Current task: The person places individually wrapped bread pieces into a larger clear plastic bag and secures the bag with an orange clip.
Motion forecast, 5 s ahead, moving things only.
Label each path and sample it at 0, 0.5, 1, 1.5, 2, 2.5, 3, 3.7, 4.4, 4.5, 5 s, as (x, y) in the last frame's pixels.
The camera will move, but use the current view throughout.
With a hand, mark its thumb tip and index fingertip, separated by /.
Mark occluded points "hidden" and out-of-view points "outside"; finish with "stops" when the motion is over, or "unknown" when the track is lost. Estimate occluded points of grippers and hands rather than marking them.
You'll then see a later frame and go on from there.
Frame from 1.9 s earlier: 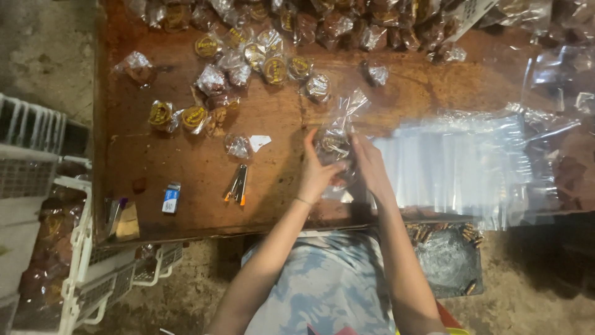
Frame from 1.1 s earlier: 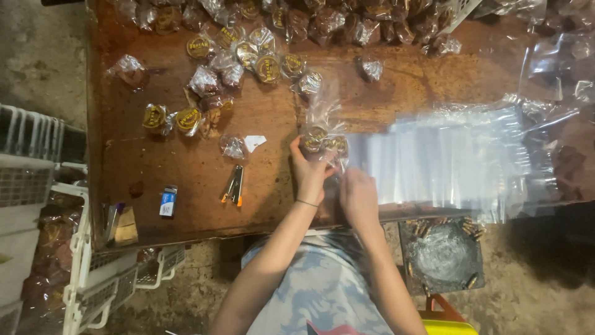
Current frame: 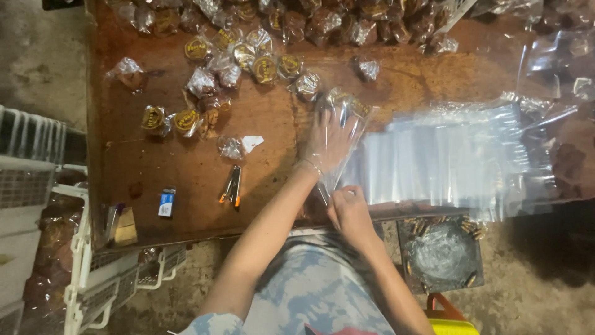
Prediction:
clear plastic bag: (338, 138) (338, 134) (336, 136) (336, 138) (334, 136) (337, 128) (328, 136) (323, 136) (319, 134) stops
wrapped bread piece: (230, 147) (230, 147) (231, 142) (200, 132) (258, 150) (321, 168) (334, 130) hidden hidden hidden hidden
wrapped bread piece: (186, 122) (186, 122) (186, 122) (182, 121) (219, 129) (312, 171) hidden hidden hidden hidden hidden
wrapped bread piece: (210, 102) (210, 102) (210, 102) (210, 102) (210, 102) (210, 102) (210, 102) (210, 102) (215, 106) (214, 98) (225, 99)
left hand: (356, 133)/(349, 128) (309, 177)/(317, 174) (238, 143)/(225, 133) (209, 137)/(196, 127) (229, 137)/(222, 116) (321, 167)/(314, 151) (338, 133)/(322, 124) (324, 124)/(318, 127) (226, 114)/(217, 100) (224, 100)/(210, 91) (234, 108)/(218, 92)
right hand: (327, 204)/(331, 211) (335, 185)/(338, 200) (335, 184)/(338, 201) (335, 184)/(337, 201) (325, 180)/(329, 158) (333, 162)/(334, 165) (305, 192)/(307, 192) (314, 108)/(324, 84) (309, 114)/(323, 82) stops

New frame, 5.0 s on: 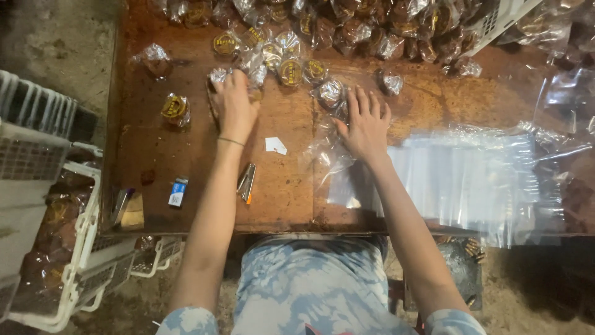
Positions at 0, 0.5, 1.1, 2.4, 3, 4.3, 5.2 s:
clear plastic bag: (338, 141) (342, 144) (355, 138) (362, 140) (360, 140) (355, 136) (360, 130)
wrapped bread piece: (251, 93) (257, 134) (333, 155) (368, 154) hidden hidden (367, 140)
wrapped bread piece: (290, 72) (290, 72) (290, 72) (290, 72) (290, 72) (292, 67) (286, 154)
wrapped bread piece: (330, 92) (330, 92) (330, 92) (330, 92) (330, 92) (330, 92) (291, 148)
left hand: (257, 104)/(245, 85) (264, 145)/(262, 121) (336, 159)/(327, 141) (372, 159)/(357, 165) (360, 149)/(345, 129) (340, 99)/(309, 57) (298, 163)/(299, 149)
right hand: (332, 119)/(350, 90) (314, 193)/(350, 146) (351, 186)/(347, 186) (346, 195)/(348, 198) (380, 144)/(376, 140) (338, 124)/(360, 90) (336, 174)/(338, 159)

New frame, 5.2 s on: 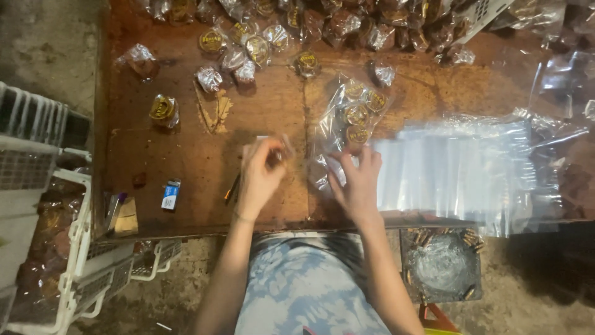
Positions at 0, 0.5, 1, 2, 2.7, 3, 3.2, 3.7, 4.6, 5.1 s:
clear plastic bag: (348, 126) (350, 123) (350, 118) (345, 119) (339, 130) (337, 128) (337, 143) (331, 172) (338, 179) (345, 180)
wrapped bread piece: (274, 154) (327, 152) hidden hidden hidden hidden hidden hidden hidden hidden
wrapped bread piece: (279, 147) (321, 154) hidden hidden hidden hidden hidden hidden hidden hidden
left hand: (287, 162)/(286, 148) (314, 166)/(317, 143) (314, 150)/(309, 153) (313, 167)/(310, 169) (295, 168)/(286, 173) (297, 171)/(290, 167) (283, 175)/(286, 165) (327, 155)/(324, 160) (334, 170)/(339, 167) (344, 177)/(335, 176)
right hand: (327, 171)/(328, 156) (315, 173)/(315, 172) (318, 168)/(307, 134) (337, 138)/(320, 117) (370, 182)/(365, 141) (348, 153)/(328, 132) (353, 177)/(331, 148) (356, 169)/(366, 138) (330, 190)/(331, 186) (355, 149)/(383, 115)

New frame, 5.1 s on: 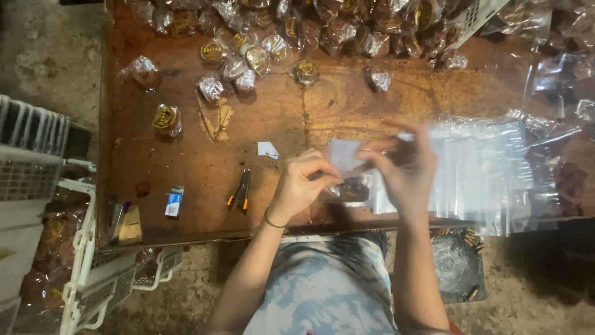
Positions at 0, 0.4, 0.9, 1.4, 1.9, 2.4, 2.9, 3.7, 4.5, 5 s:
clear plastic bag: (348, 181) (348, 179) (345, 177) (345, 181) (346, 185) (342, 189) (337, 179) (326, 189) stops
orange and metal stapler: (240, 190) (240, 190) (240, 190) (240, 190) (240, 190) (240, 190) (258, 182) (298, 165) (304, 163) (308, 169)
left hand: (346, 179)/(337, 178) (340, 166)/(340, 170) (346, 173)/(343, 170) (340, 176)/(352, 160) (346, 177)/(340, 166) (337, 182)/(330, 182) (273, 144)/(258, 151) (290, 143)/(295, 153) (299, 143)/(304, 154) (311, 153)/(316, 169)
right hand: (356, 151)/(382, 118) (340, 187)/(362, 171) (343, 173)/(343, 173) (346, 163)/(348, 171) (358, 172)/(358, 186) (348, 167)/(350, 187) (351, 171)/(354, 174) (324, 182)/(328, 183) (325, 185)/(328, 184) (321, 183)/(325, 187)

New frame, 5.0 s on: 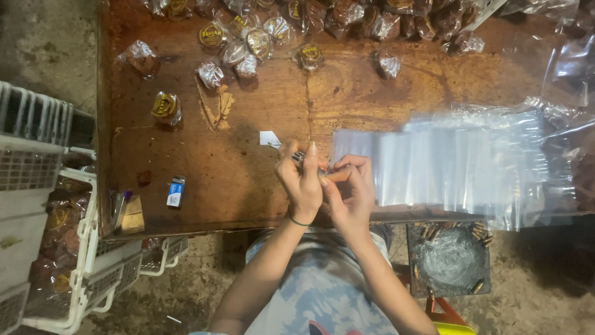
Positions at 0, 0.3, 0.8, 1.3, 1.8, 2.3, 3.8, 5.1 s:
clear plastic bag: hidden hidden hidden (357, 168) (356, 163) (356, 161) (364, 148) (367, 126)
orange and metal stapler: (309, 163) (298, 162) (274, 154) (273, 174) (273, 164) (259, 171) (256, 181) (256, 181)
wrapped bread piece: (246, 68) (246, 68) (246, 68) (246, 68) (246, 68) (246, 68) (244, 68) (320, 148)
wrapped bread piece: (234, 53) (234, 53) (234, 53) (234, 53) (234, 53) (234, 53) (229, 55) (314, 154)
left hand: (312, 145)/(318, 161) (294, 140)/(308, 167) (258, 128)/(279, 150) (267, 155)/(278, 174) (284, 160)/(271, 173) (272, 172)/(252, 173) (251, 56)/(234, 45) (333, 150)/(309, 132)
right hand: (323, 176)/(328, 181) (322, 200)/(330, 176) (316, 200)/(334, 176) unknown

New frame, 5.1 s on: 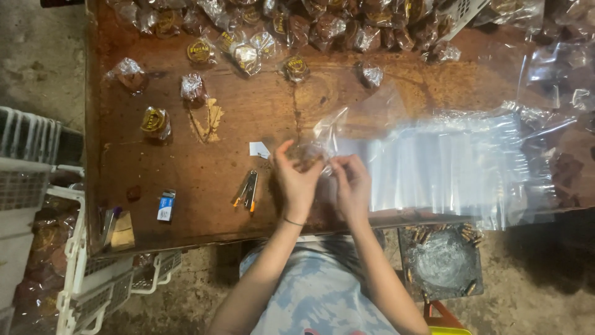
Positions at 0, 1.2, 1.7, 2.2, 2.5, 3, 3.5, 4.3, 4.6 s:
clear plastic bag: (353, 135) (330, 128) (324, 134) (324, 125) (324, 126) (324, 126) (325, 125) (333, 120) (324, 116)
wrapped bread piece: (309, 158) (311, 140) (307, 128) (310, 124) (310, 124) (310, 124) (310, 124) (310, 124) (314, 122)
wrapped bread piece: (192, 88) (192, 88) (192, 88) (188, 87) (192, 105) (163, 124) (215, 133) (306, 150) (319, 146)
wrapped bread piece: (155, 122) (155, 122) (155, 122) (155, 122) (155, 122) (153, 126) (235, 145) (305, 159) hidden
left hand: (321, 159)/(297, 143) (316, 140)/(295, 133) (312, 136)/(317, 120) (222, 95)/(209, 77) (209, 113)/(189, 97) (180, 133)/(157, 123) (249, 160)/(242, 133) (316, 160)/(296, 142) (328, 149)/(294, 116)
right hand: (332, 161)/(330, 162) (329, 170)/(344, 159) (329, 189)/(333, 195) (325, 187)/(330, 195) (325, 186)/(330, 194) (326, 186)/(330, 194) (322, 171)/(321, 154) (315, 159)/(314, 161) (338, 114)/(333, 110)

